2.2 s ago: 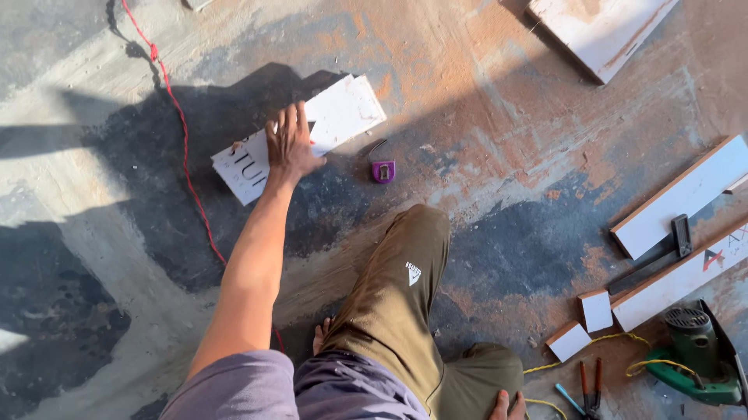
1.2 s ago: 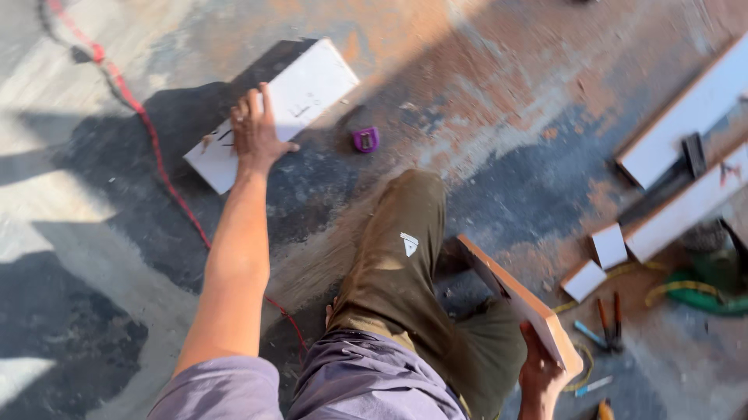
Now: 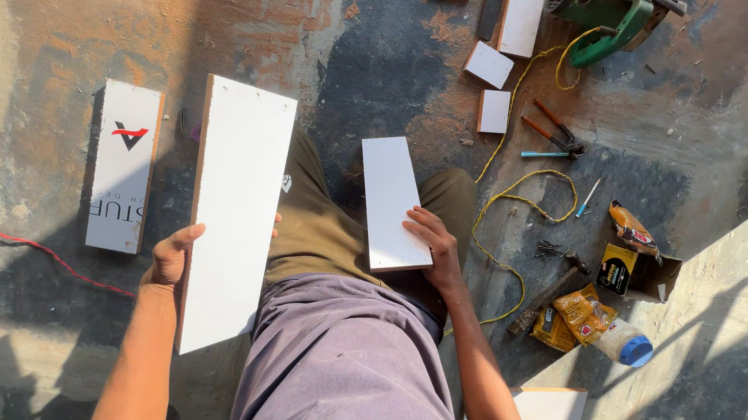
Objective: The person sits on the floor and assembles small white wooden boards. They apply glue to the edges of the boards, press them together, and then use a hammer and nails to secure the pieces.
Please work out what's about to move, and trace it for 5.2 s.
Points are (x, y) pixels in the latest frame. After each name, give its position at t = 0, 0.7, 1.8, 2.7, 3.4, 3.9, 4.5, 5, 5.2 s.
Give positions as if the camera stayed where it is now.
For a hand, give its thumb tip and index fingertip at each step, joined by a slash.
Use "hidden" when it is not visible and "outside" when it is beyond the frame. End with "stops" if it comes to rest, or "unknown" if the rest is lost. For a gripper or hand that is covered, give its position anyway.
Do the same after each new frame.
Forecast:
white board with red logo and STUF print: (393, 203) (394, 190) (416, 174) (399, 186) (400, 194) (396, 174) (375, 159) stops
white board with AXIS print: (237, 210) (256, 209) outside (341, 71) (371, 37) (428, 35) (448, 60) stops
left hand: (196, 230)/(259, 209) (219, 207)/(274, 209) outside (321, 40)/(369, 63) (316, 33)/(409, 13) (409, 19)/(419, 12) (444, 31)/(440, 40) (455, 37)/(443, 33) (453, 30)/(444, 32)
right hand: (412, 241)/(406, 220) (426, 243)/(418, 214) (431, 168)/(442, 151) (407, 206)/(421, 191) (412, 211)/(419, 190) (416, 190)/(426, 170) (426, 181)/(442, 155) (429, 176)/(446, 150) (425, 183)/(467, 151)

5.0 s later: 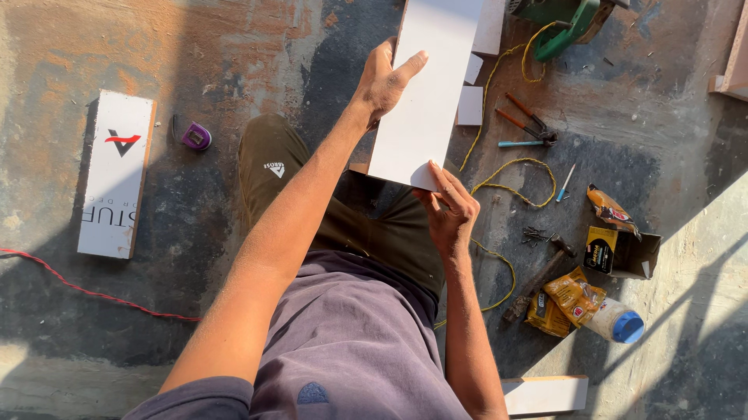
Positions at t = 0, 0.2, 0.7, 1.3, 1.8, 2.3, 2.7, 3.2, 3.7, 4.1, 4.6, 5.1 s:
white board with red logo and STUF print: (363, 177) (366, 178) (388, 189) (394, 188) (394, 178) stops
white board with AXIS print: (425, 79) (424, 79) (383, 53) (368, 65) (343, 96) (345, 107) (355, 117) (365, 114) (359, 147) (366, 185) (371, 257) (366, 226)
left hand: (427, 57)/(417, 55) (424, 51)/(418, 54) (376, 58)/(414, 70) (362, 56)/(393, 77) (341, 94)/(375, 74) (351, 107)/(377, 91) (355, 103)/(385, 90) (365, 108)/(394, 95) (365, 135)/(386, 116) (337, 283)/(343, 249) (391, 237)/(361, 219) (443, 227)/(412, 222)
right hand: (418, 186)/(431, 159) (414, 192)/(450, 158) (400, 203)/(408, 183) (397, 206)/(414, 177) (383, 243)/(390, 223) (374, 217)/(381, 211) (474, 183)/(472, 191) (397, 223)/(403, 219) (454, 200)/(434, 189) (457, 211)/(446, 199) (541, 231)/(540, 231) (563, 224)/(566, 225)

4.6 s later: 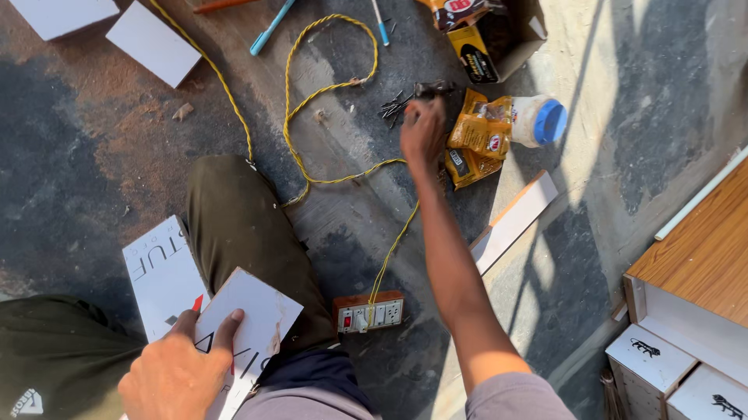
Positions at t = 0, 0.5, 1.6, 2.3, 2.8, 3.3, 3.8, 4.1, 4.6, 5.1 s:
white board with AXIS print: (234, 356) (184, 365) (190, 356) (190, 355) (196, 354) (192, 351) (190, 348) (191, 348) (189, 351) (193, 345)
left hand: (235, 319)/(193, 316) (280, 257)/(245, 276) (278, 243)/(253, 263) (279, 241)/(256, 265) (282, 241)/(258, 263) (281, 237)/(258, 263) (281, 236)/(256, 255) (283, 237)/(259, 257) stops
right hand: (406, 112)/(405, 111) (423, 86)/(427, 86) (225, 98)/(224, 89) (288, 214)/(283, 205) (287, 215)/(283, 210) (321, 246)/(322, 245) (305, 203)/(303, 196) (295, 205)/(300, 202) (295, 205)/(299, 201) (301, 208)/(308, 210)

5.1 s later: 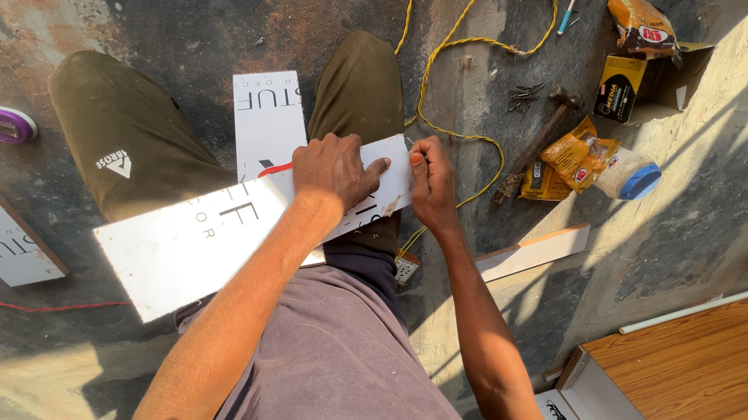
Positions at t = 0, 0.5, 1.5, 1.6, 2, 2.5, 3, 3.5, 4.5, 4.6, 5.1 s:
right hand: (414, 149)/(414, 153) (406, 150)/(409, 150) (416, 181)/(419, 179) (428, 205)/(430, 203) (445, 194)/(449, 185) (411, 175)/(416, 169) (411, 174)/(413, 169) (400, 133)/(401, 131) (402, 132)/(402, 129) (401, 134)/(401, 131) (402, 138)/(408, 138)

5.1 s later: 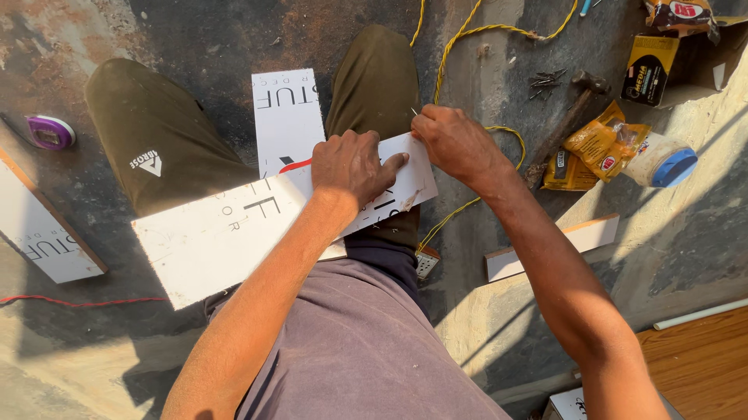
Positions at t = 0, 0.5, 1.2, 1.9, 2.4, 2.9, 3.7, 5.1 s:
white board with AXIS print: (284, 219) (290, 219) (307, 225) (434, 205) (464, 219) (407, 237) (364, 234) (354, 249)
white plastic glue jar: (656, 160) (656, 160) (656, 160) (656, 160) (656, 160) (656, 160) (580, 179) (519, 143)
blue jar lid: (674, 168) (674, 168) (674, 168) (674, 168) (674, 168) (674, 168) (603, 205) hidden
small thin metal nail: (415, 112) (419, 97) hidden hidden hidden hidden hidden hidden
left hand: (406, 160)/(368, 169) (406, 157)/(369, 167) (408, 156)/(371, 164) (417, 163)/(378, 150) (435, 154)/(392, 149) (395, 180)/(360, 167) (412, 164)/(366, 165) (440, 140)/(397, 137)
right hand: (416, 131)/(422, 131) (421, 119)/(417, 115) (420, 125)/(427, 122) (481, 145)/(474, 139) (491, 155)/(484, 163) (591, 173)/(619, 170) (580, 188)/(641, 195) (517, 164)/(521, 137)

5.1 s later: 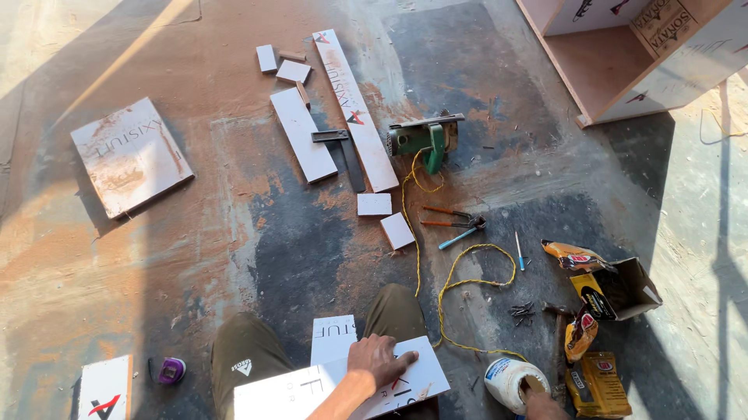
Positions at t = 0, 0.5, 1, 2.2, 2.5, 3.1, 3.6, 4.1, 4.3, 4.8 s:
white board with red logo and STUF print: (334, 342) (334, 342) (334, 342) (306, 277) (315, 277) (360, 314) stops
white board with AXIS print: (341, 387) (258, 367) (185, 415) outside stops
left hand: (416, 356)/(389, 364) (315, 296)/(299, 296) (166, 383)/(170, 407) (253, 267)/(261, 264) (283, 280)/(265, 279) (338, 331)/(329, 293) (336, 335)/(331, 291) stops

